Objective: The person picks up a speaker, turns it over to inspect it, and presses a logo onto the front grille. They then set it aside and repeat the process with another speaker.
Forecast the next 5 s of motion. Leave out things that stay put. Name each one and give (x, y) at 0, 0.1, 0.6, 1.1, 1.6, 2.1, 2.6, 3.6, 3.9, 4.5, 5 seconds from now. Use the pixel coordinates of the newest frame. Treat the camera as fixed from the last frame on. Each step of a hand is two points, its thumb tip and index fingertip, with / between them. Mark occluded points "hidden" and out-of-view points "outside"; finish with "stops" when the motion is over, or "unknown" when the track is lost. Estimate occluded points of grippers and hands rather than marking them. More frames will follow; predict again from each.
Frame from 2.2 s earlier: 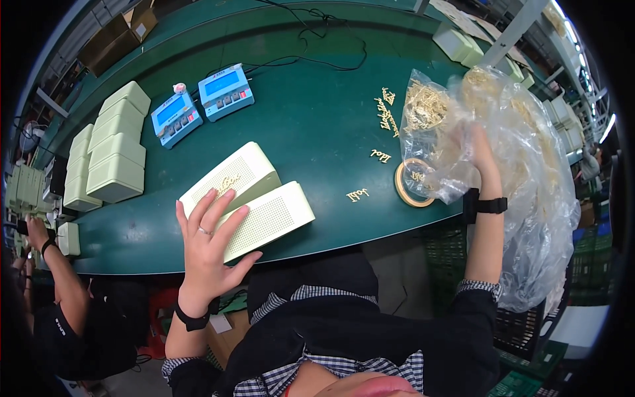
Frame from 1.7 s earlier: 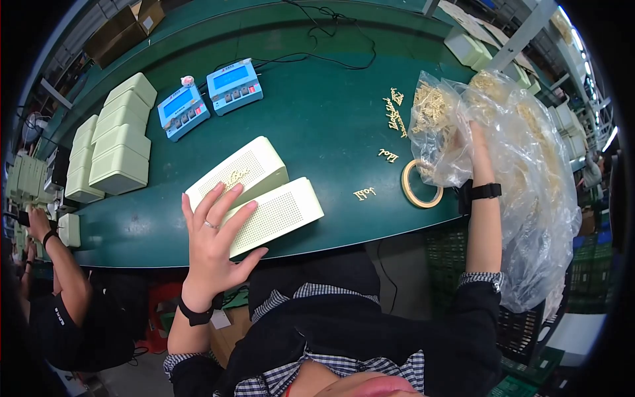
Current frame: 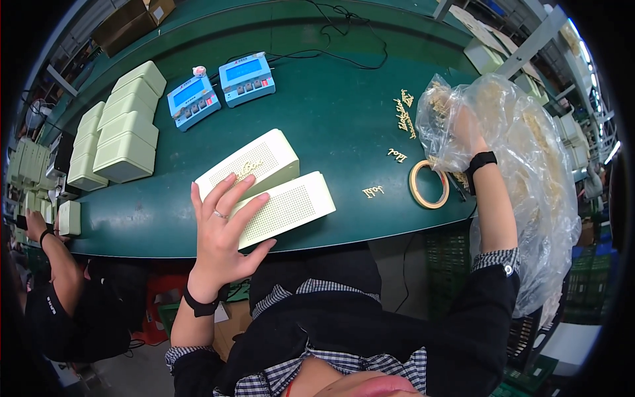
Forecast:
pale green speaker: hidden hidden (284, 207) (284, 209) (284, 208) (280, 207) (283, 207) (265, 210) (265, 210) (272, 230) (270, 224)
clear plastic bag of gold logos: (449, 121) (456, 124) (463, 133) (466, 138) (454, 131) stops
bunch of gold logos: hidden hidden (497, 110) (517, 110) (502, 220) (398, 117) (367, 125) stops
gold script logo: hidden hidden hidden hidden hidden hidden hidden (299, 216) (296, 228) (287, 224) (286, 223)
right hand: (448, 110)/(447, 101) (459, 116)/(455, 107) (497, 119)/(497, 108) (526, 118)/(519, 110) (515, 225)/(509, 203) (409, 116)/(396, 101) (392, 101)/(383, 81) (297, 222)/(297, 192) (286, 226)/(283, 198) (303, 239)/(282, 225) (301, 235)/(281, 220)

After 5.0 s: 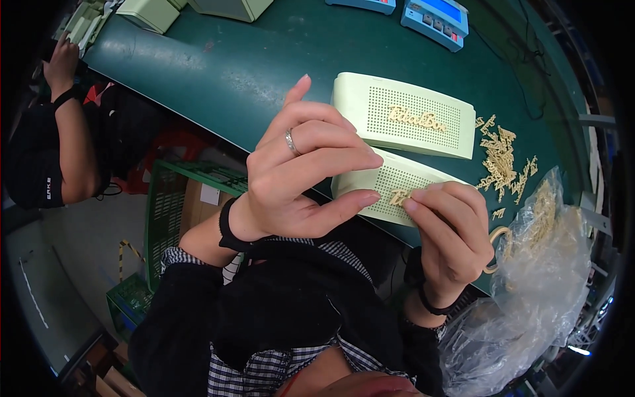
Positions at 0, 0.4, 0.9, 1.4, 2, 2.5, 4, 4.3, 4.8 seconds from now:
pale green speaker: (405, 116) (405, 116) (405, 116) (399, 117) (408, 107) (402, 101) (330, 95) (330, 106) (324, 126)
pale green speaker: (399, 191) (400, 194) (403, 192) (409, 194) (412, 184) (394, 174) (417, 198) (411, 190) (405, 181)
gold script logo: (410, 200) (410, 201) (409, 200) (417, 204) (413, 189) (388, 162) hidden hidden hidden
left hand: (368, 191)/(376, 160) (372, 196)/(379, 169) (378, 191)/(382, 165) (386, 184)/(347, 66) (405, 191)/(358, 57) (400, 171)/(334, 71) (269, 121)/(303, 92) (285, 110)/(356, 71) (288, 125)/(345, 90)
right hand: (410, 223)/(412, 197) (412, 225)/(415, 200) (409, 226)/(411, 197) (427, 227)/(455, 173) (426, 186)/(468, 144) (419, 207)/(464, 142) (383, 257)/(428, 227) (392, 238)/(440, 172) (395, 222)/(433, 145)

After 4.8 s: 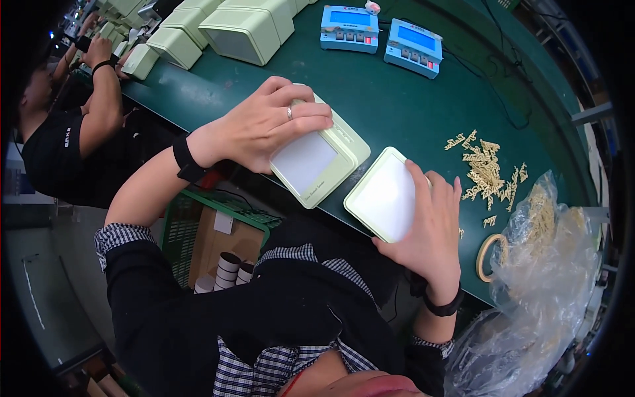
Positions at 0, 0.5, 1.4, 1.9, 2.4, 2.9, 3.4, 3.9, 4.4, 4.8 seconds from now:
pale green speaker: (317, 154) (318, 153) (319, 139) (320, 75) stops
pale green speaker: (391, 197) (391, 196) (390, 194) (400, 133) (407, 108) (417, 105) stops
pale green speaker: (254, 14) (254, 14) (254, 14) (254, 14) (248, 31) (238, 36) (237, 56) (215, 90) (395, 172) (392, 178)
pale green speaker: (238, 35) (238, 35) (238, 35) (238, 35) (217, 50) (202, 58) (207, 63) (234, 155) (389, 220) (378, 220)
gold script logo: hidden hidden hidden hidden hidden hidden (455, 145) (467, 140) (504, 177) (427, 175)
left hand: (289, 155)/(330, 122) (291, 156)/(332, 122) (294, 143)/(336, 96) (305, 20)/outside (249, 48)/(260, 11) (248, 45)/(226, 13) (215, 65)/(198, 29) (209, 198)/(203, 56) (336, 226)/(417, 161) (394, 194)/(441, 159)
right hand: (387, 235)/(412, 163) (382, 239)/(413, 161) (387, 231)/(416, 158) (396, 156)/(426, 93) (404, 130)/(409, 71) (436, 148)/(439, 108) (464, 149)/(463, 138) (475, 145)/(476, 139) (502, 182)/(508, 169) (427, 189)/(432, 176)

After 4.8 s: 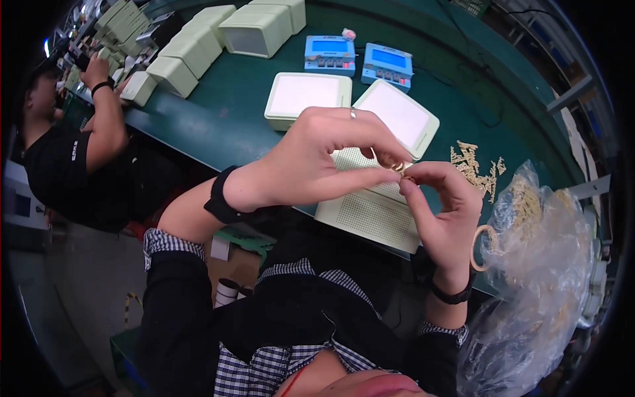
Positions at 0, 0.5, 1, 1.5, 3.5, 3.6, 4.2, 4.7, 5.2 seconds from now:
pale green speaker: (372, 171) (372, 171) (372, 171) (351, 161) (363, 167) (363, 166) (368, 170) (365, 172) (372, 170)
gold script logo: (401, 170) (416, 165) (391, 175) (378, 171) (366, 173) (367, 173) (358, 178) (347, 173) (367, 169)
left hand: (376, 188)/(409, 152) (393, 174)/(409, 155) (368, 176)/(372, 161) (332, 143)/(328, 127) (365, 172)/(363, 153) (365, 172)/(362, 154) (367, 177)/(355, 165) (361, 173)/(350, 163) (354, 158)/(354, 122)
right hand: (404, 183)/(406, 172) (397, 176)/(405, 158) (395, 184)/(395, 161) (390, 182)/(379, 162) (391, 215)/(384, 178) (390, 216)/(383, 179) (378, 256)/(395, 195) (375, 250)/(396, 194) (436, 234)/(449, 213)

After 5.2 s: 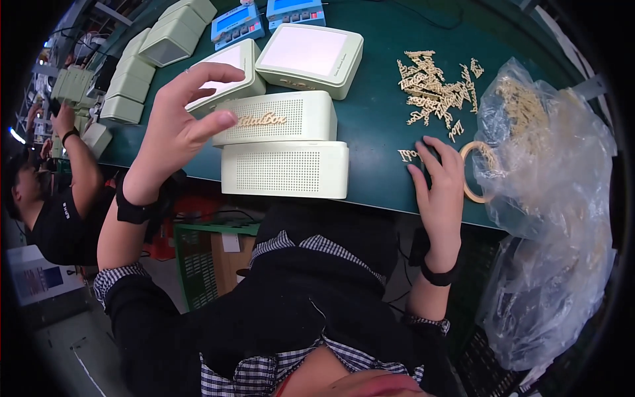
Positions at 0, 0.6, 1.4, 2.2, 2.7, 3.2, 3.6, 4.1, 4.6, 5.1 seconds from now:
pale green speaker: (275, 118) (271, 118) (262, 120) (262, 120) (262, 120) (262, 120) (262, 120) (260, 118) (271, 118) (279, 111)
pale green speaker: (285, 170) (285, 170) (286, 169) (295, 174) (309, 175) (297, 175) (298, 176) (297, 175) (304, 170) (294, 163)
gold script logo: (260, 120) (260, 120) (260, 120) (260, 120) (260, 120) (260, 120) (260, 120) (261, 120) (270, 117) (272, 114)
gold script logo: hidden (424, 123) (309, 193) (284, 177) (293, 177) (288, 174) (288, 176) (286, 172) (301, 176) (288, 170)
left hand: (240, 115)/(236, 80) (229, 150)/(219, 115) (238, 188)/(224, 165) (242, 178)/(231, 157) unknown
right hand: (410, 167)/(417, 137) (432, 124)/(426, 113) (313, 204)/(302, 202) (296, 196)/(277, 178) (299, 195)/(285, 175) (298, 189)/(279, 166) (298, 194)/(277, 171) (287, 221)/(287, 176) (306, 201)/(335, 105) (298, 193)/(326, 102)

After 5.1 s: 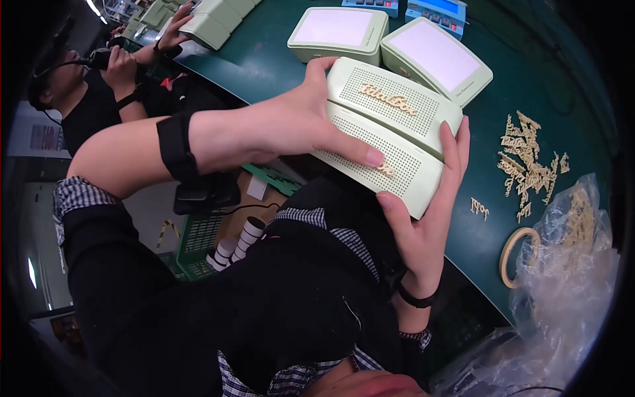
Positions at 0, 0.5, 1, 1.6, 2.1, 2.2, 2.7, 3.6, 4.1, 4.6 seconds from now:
pale green speaker: (394, 100) (398, 108) (405, 109) (405, 111) (406, 107) (418, 110) (428, 114) (437, 114) (401, 120) (336, 131)
pale green speaker: (379, 157) (369, 162) (370, 160) (372, 164) (375, 163) (381, 167) (367, 154) (371, 149) (382, 231) (459, 184)
gold script logo: hidden hidden hidden hidden hidden hidden hidden hidden (382, 250) (442, 193)
gold script logo: (388, 99) (392, 106) (399, 107) (401, 108) (400, 106) (412, 109) (427, 113) (407, 114) (394, 115) hidden
gold script logo: (371, 162) (358, 156) (353, 156) (364, 160) (363, 154) (372, 153) (365, 150) (370, 143) (377, 251) (436, 191)
left hand: (372, 157)/(342, 70) (371, 167)/(329, 80) (373, 170)/(338, 71) (371, 164)/(335, 81) (380, 162)/(350, 81) (388, 166)/(355, 94) (420, 117)/(362, 76) (436, 121)/(392, 68) (356, 131)/(382, 84) (307, 144)/(338, 96)
right hand: (373, 191)/(447, 121) (373, 192)/(443, 125) (371, 189)/(440, 121) (375, 192)/(448, 120) (376, 191)/(447, 123) (379, 193)/(451, 127) (373, 191)/(449, 119) (373, 184)/(470, 122) (379, 284)/(426, 261) (439, 236)/(468, 226)

